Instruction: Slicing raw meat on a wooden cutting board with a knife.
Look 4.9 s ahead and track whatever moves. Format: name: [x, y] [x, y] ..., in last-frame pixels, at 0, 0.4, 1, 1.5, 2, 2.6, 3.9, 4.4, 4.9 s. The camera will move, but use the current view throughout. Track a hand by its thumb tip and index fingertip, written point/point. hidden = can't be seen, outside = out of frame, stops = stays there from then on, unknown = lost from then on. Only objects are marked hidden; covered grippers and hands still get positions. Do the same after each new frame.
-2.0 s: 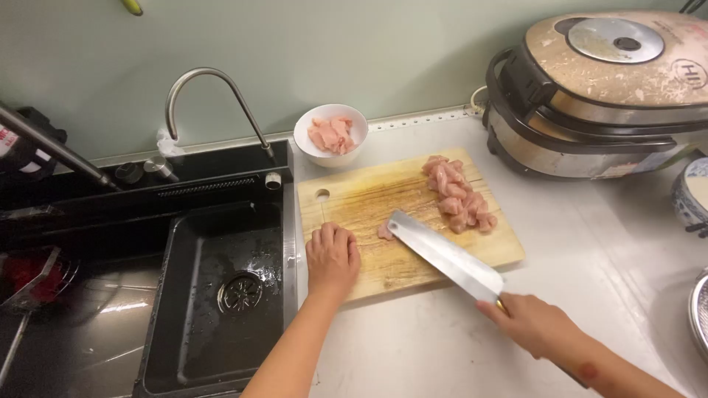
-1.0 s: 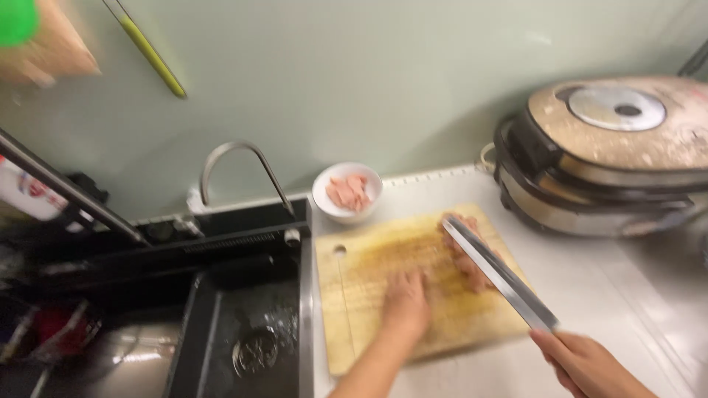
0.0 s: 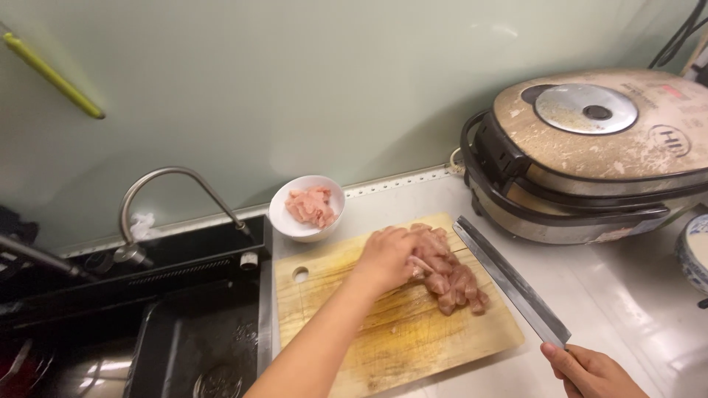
steel cleaver knife: [520, 291] [467, 291] [453, 334] [458, 345] [445, 337] [490, 299] [495, 297] [435, 314] [449, 348]
small raw meat piece: [419, 265] [378, 292] [378, 292] [378, 292] [378, 292] hidden hidden hidden hidden
small raw meat piece: hidden hidden hidden hidden hidden hidden [379, 286] [374, 302] [374, 302]
left hand: [410, 264]/[419, 247] [360, 324]/[350, 299] [340, 335]/[335, 323] [339, 334]/[336, 322] [339, 335]/[335, 322] [395, 303]/[398, 290] [380, 294]/[373, 292] [332, 326]/[330, 315] [332, 328]/[328, 317]
right hand: [548, 345]/[564, 377] [490, 355]/[511, 381] [477, 388]/outside [481, 397]/outside [473, 393]/outside [518, 352]/[534, 379] [523, 353]/[547, 380] [456, 372]/outside outside

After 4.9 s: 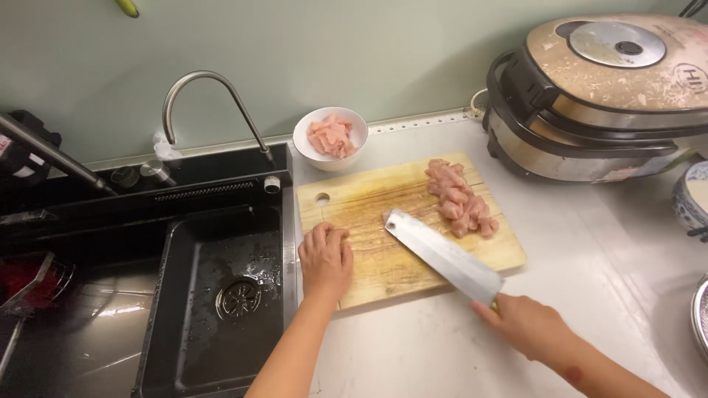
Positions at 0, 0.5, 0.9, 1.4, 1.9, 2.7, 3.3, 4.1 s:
steel cleaver knife: [456, 265] [464, 248] [470, 233] [457, 256] [470, 237] [465, 247] [485, 234] [507, 216]
left hand: [348, 245]/[344, 236] [346, 245]/[344, 236] [346, 247]/[343, 234] [348, 247]/[345, 236] [346, 248]/[344, 238] [348, 248]/[346, 236] [394, 220]/[392, 199] [390, 148]/[391, 134]
right hand: [474, 306]/[506, 328] [483, 290]/[514, 321] [484, 281]/[508, 304] [473, 292]/[501, 316] [491, 281]/[518, 310] [483, 290]/[511, 318] [508, 274]/[528, 307] [528, 254]/[542, 284]

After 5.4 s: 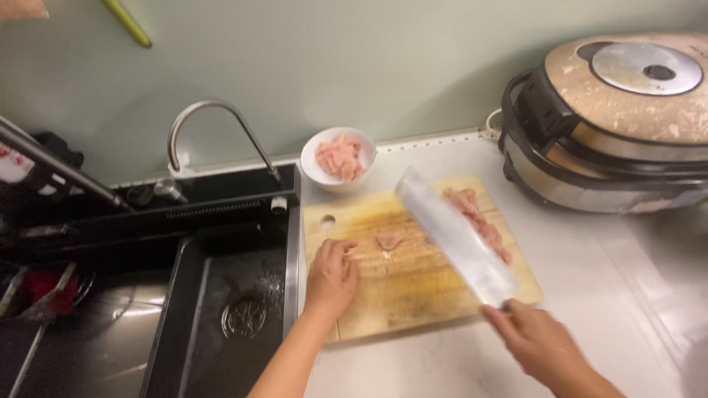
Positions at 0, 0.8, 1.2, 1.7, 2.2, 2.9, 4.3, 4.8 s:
steel cleaver knife: [467, 249] [445, 295] [451, 294] [471, 273] [449, 297] [482, 252] [518, 252] [452, 281]
small raw meat piece: [388, 241] [388, 241] [388, 241] [388, 241] [393, 247] [399, 255] hidden hidden
small raw meat piece: hidden hidden hidden hidden hidden hidden [402, 225] [392, 241]
left hand: [354, 264]/[353, 247] [350, 280]/[353, 276] [349, 280]/[353, 275] [348, 279]/[352, 274] [348, 281]/[352, 276] [393, 263]/[393, 243] [395, 239]/[400, 218] [359, 283]/[352, 265]
right hand: [485, 310]/[501, 334] [462, 333]/[491, 357] [470, 336]/[500, 362] [490, 323]/[520, 354] [465, 334]/[498, 358] [501, 294]/[522, 335] [537, 300]/[554, 335] [474, 324]/[505, 356]

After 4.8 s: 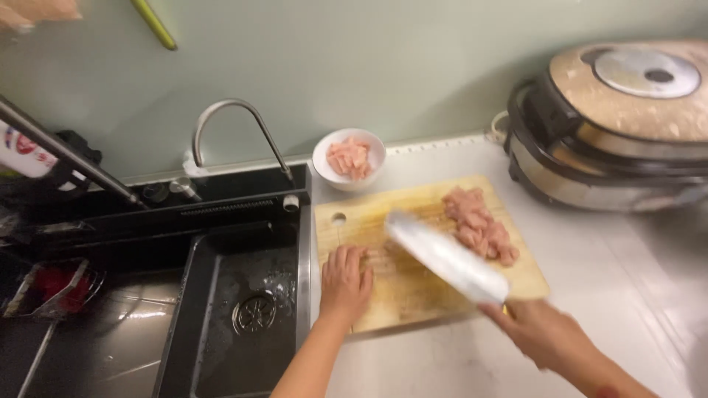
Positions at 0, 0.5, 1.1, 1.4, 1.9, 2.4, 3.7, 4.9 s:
steel cleaver knife: [460, 266] [460, 283] [468, 258] [464, 260] [461, 285] [474, 264] [534, 249] [504, 242]
small raw meat piece: [405, 224] [394, 239] [394, 239] [394, 239] [394, 245] [394, 250] hidden hidden
left hand: [369, 269]/[362, 252] [369, 266]/[365, 252] [368, 267]/[364, 254] [368, 267]/[366, 257] [368, 267]/[366, 255] [389, 262]/[385, 239] [454, 207]/[460, 181] [387, 255]/[393, 243]
right hand: [482, 307]/[512, 339] [479, 322]/[510, 350] [488, 305]/[513, 338] [486, 304]/[518, 339] [482, 323]/[512, 353] [497, 302]/[523, 335] [557, 291]/[571, 326] [523, 287]/[547, 319]

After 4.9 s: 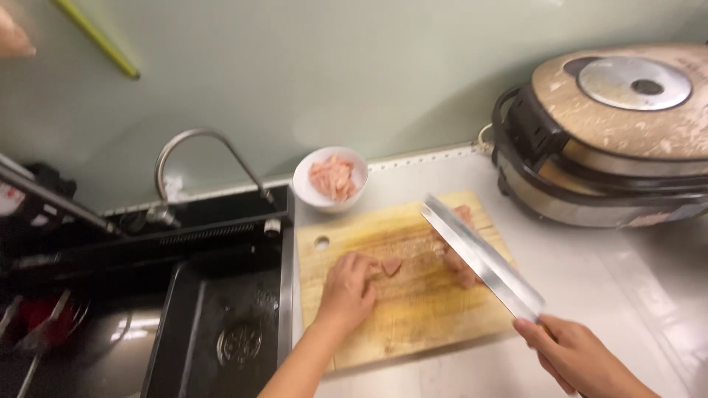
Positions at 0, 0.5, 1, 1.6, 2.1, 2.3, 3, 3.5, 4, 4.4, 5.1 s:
steel cleaver knife: [493, 269] [461, 278] [460, 324] [473, 330] [464, 318] [466, 298] [491, 299] [488, 286] [494, 276] [510, 263] [532, 267]
small raw meat piece: [392, 265] [392, 265] [392, 265] [392, 265] [392, 265] [392, 265] [400, 281] [399, 282] [409, 272] hidden hidden
left hand: [372, 286]/[378, 274] [348, 299]/[351, 293] [348, 304]/[351, 296] [347, 301]/[350, 294] [347, 301]/[349, 295] [349, 301]/[351, 295] [385, 286]/[394, 256] [380, 286]/[390, 250] [398, 290]/[413, 269] [376, 243]/[386, 227] [443, 218]/[441, 202]
right hand: [514, 318]/[540, 351] [482, 337]/[508, 369] [480, 369]/outside [497, 380]/outside [487, 359]/[522, 394] [485, 354]/[513, 386] [515, 354]/[536, 389] [513, 349]/[531, 379] [516, 321]/[541, 365] [534, 310]/[549, 336] [554, 316]/[570, 352]

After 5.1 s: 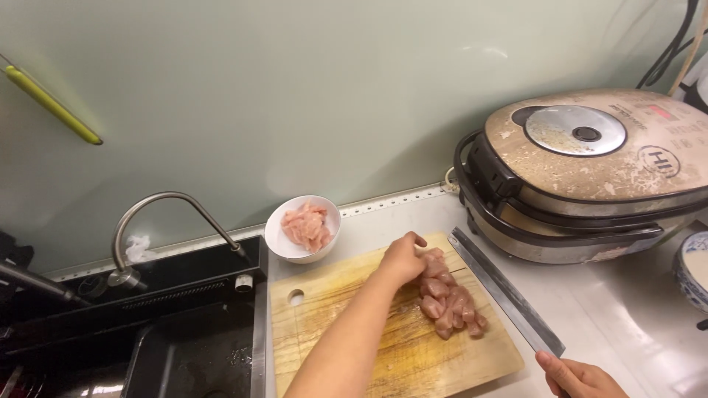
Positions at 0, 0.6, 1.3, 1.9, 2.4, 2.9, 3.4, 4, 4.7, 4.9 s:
steel cleaver knife: [515, 301] [479, 308] [413, 343] [401, 373] [411, 339] [413, 381] [428, 343] [438, 332] [461, 311] [464, 310]
small raw meat piece: hidden [354, 307] [338, 348] [338, 348] [338, 348] [338, 348] [338, 348] [338, 348] [357, 332] [307, 227]
left hand: [423, 259]/[420, 243] [353, 317]/[359, 307] [314, 369]/[312, 350] [316, 367]/[314, 352] [316, 366]/[312, 359] [316, 366]/[314, 359] [316, 368]/[313, 360] [333, 356]/[330, 341] [353, 339]/[361, 331] [318, 227]/[318, 225]
right hand: [543, 352]/[563, 389] [508, 357]/[534, 393] outside outside outside outside outside [468, 384]/outside [479, 345]/[498, 370] [487, 348]/[503, 373]

